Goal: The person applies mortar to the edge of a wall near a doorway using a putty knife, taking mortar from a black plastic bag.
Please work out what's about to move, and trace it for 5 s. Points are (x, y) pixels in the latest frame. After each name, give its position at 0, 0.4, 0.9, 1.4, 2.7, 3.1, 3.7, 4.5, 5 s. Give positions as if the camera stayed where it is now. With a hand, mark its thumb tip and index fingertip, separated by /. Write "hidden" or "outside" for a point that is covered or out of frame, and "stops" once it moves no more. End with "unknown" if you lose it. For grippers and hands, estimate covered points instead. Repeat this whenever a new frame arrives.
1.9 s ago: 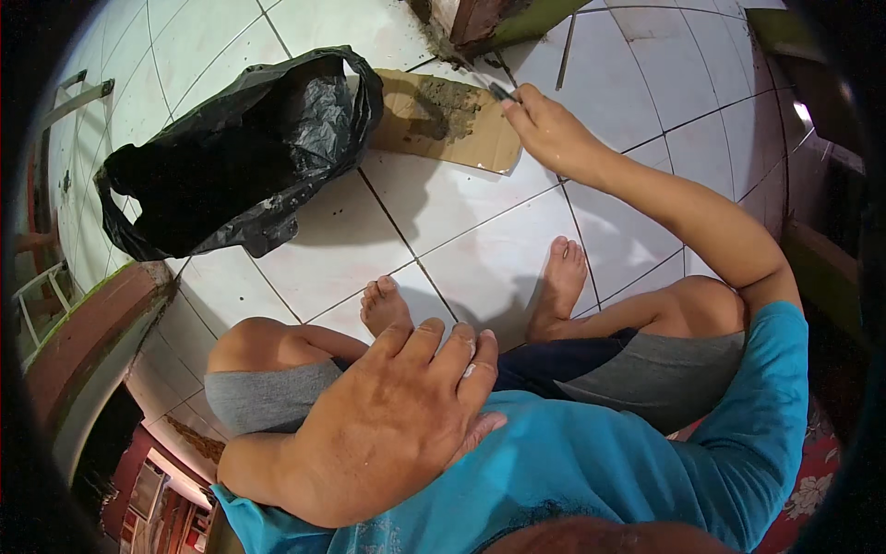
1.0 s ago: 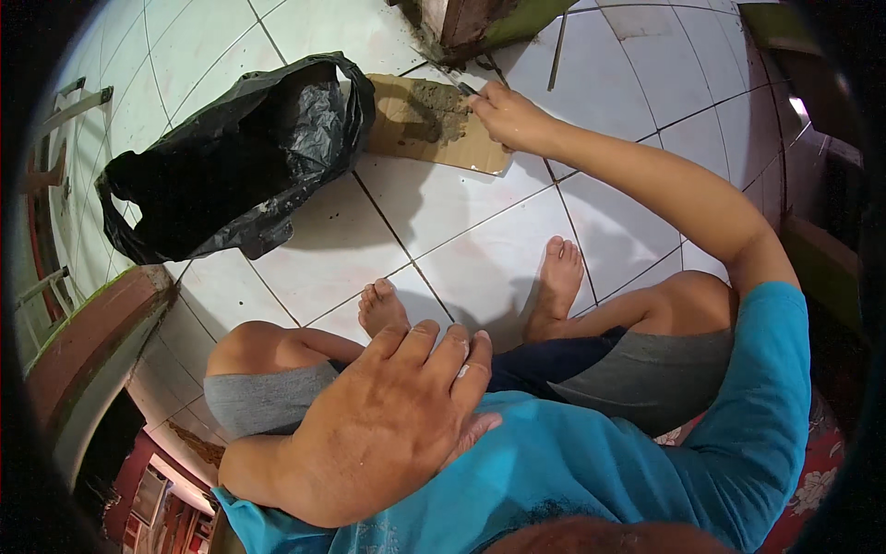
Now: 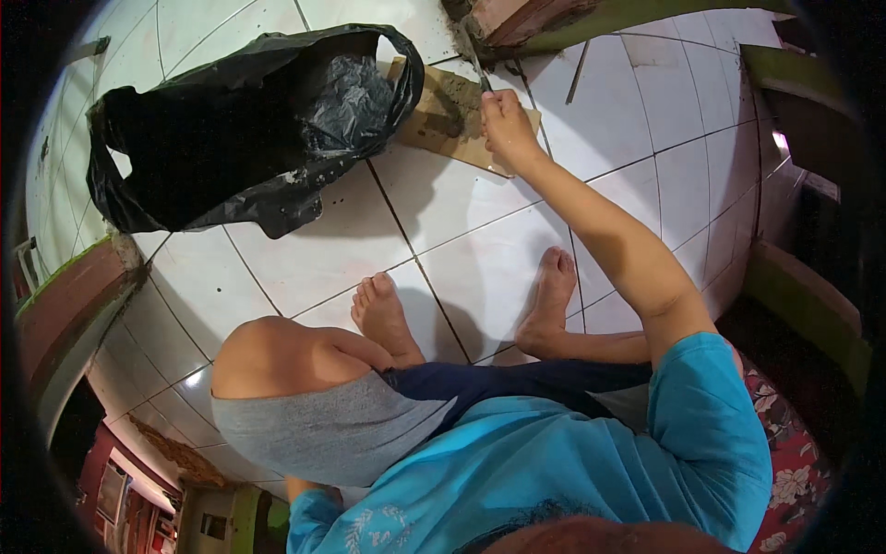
putty knife with black handle: (482, 76) (483, 70) (479, 88) (479, 90) (475, 75) (498, 78) (514, 73) (511, 88) (539, 71)
left hand: (244, 317)/(253, 317) (374, 281)/(369, 283) (381, 283)/(375, 283) (381, 281)/(375, 281) (240, 275)/(226, 294) stops
right hand: (482, 94)/(485, 103) (491, 87)/(490, 98) (486, 107)/(492, 112) (485, 108)/(491, 106) (484, 92)/(491, 94) (505, 93)/(510, 96) (523, 89)/(530, 88) (528, 95)/(538, 89) (559, 84)/(566, 80)

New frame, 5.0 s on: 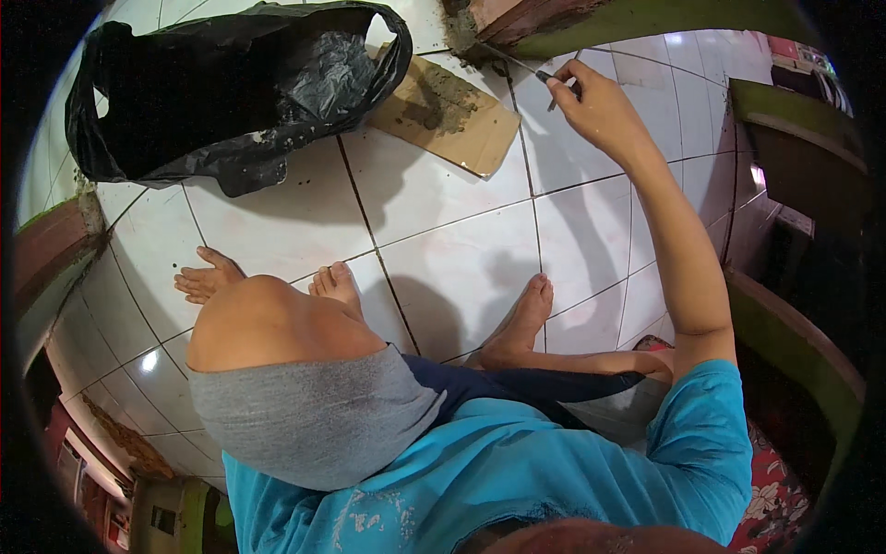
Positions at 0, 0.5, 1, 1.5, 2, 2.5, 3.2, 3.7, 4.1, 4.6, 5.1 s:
putty knife with black handle: (533, 72) (522, 72) (508, 85) (501, 101) (501, 97) (513, 86) (529, 90) (437, 69) (357, 82) (496, 114) (489, 107)
right hand: (551, 86)/(559, 85) (535, 83)/(548, 77) (520, 97)/(532, 92) (509, 127)/(520, 116) (505, 115)/(519, 105) (521, 103)/(532, 90) (539, 115)/(548, 101) (462, 126)/(460, 82) (386, 123)/(373, 88) (500, 137)/(508, 118) (489, 130)/(498, 111)

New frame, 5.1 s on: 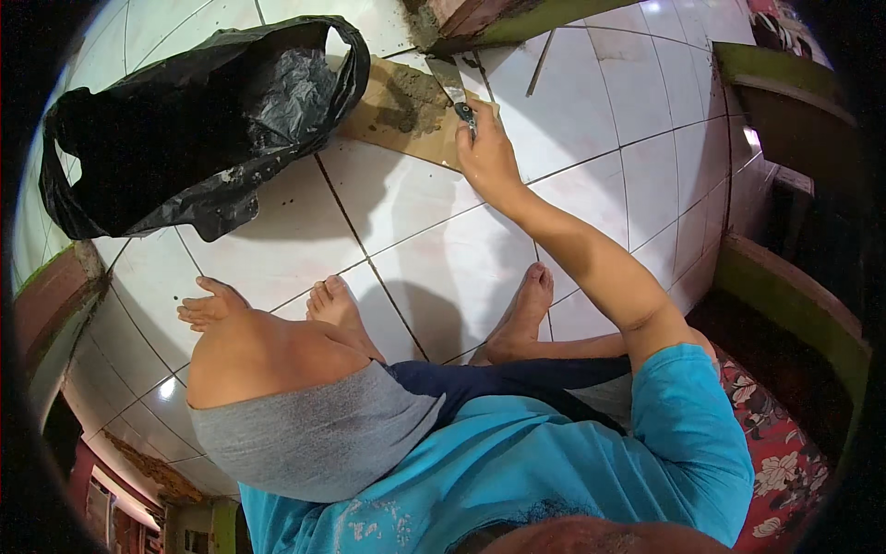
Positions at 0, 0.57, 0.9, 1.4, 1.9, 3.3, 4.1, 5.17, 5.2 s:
putty knife with black handle: (458, 101) (466, 107) (469, 99) (481, 94) (458, 85) (446, 83) (433, 75) outside outside
right hand: (462, 125)/(469, 104) (473, 128)/(480, 108) (478, 121)/(486, 100) (488, 117)/(493, 100) (476, 98)/(471, 90) (452, 103)/(452, 97) (439, 102)/(441, 93) outside outside

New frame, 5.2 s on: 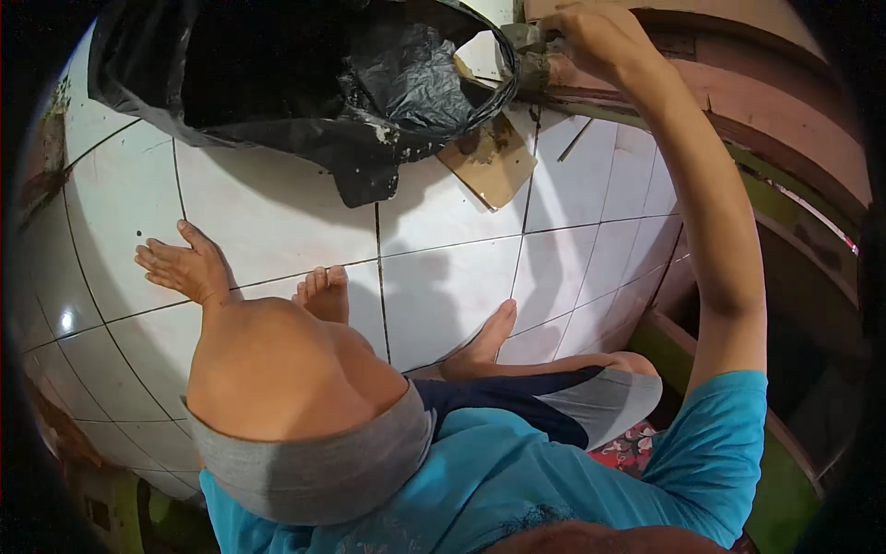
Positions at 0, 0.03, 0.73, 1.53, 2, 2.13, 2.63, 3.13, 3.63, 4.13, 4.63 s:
putty knife with black handle: (537, 33) (535, 31) (537, 36) (538, 38) (542, 38) (541, 39) (549, 40) (559, 39) (556, 35) (556, 38) (574, 38)
right hand: (578, 38)/(577, 42) (574, 35)/(573, 38) (565, 35)/(560, 33) (570, 43)/(554, 36) (572, 52)/(559, 42) (568, 51)/(555, 41) (577, 48)/(565, 41) (586, 42)/(587, 43) (589, 40)/(588, 36) (577, 36)/(579, 37) (603, 32)/(611, 34)

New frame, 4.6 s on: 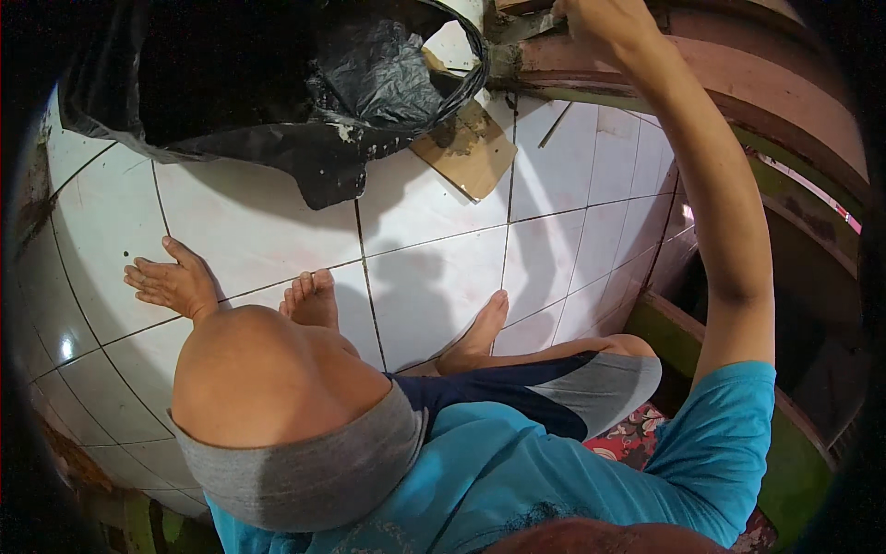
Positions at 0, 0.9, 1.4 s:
putty knife with black handle: (543, 22) (518, 23) (530, 30)
right hand: (572, 14)/(580, 16) (538, 17)/(544, 18) (555, 13)/(562, 15)

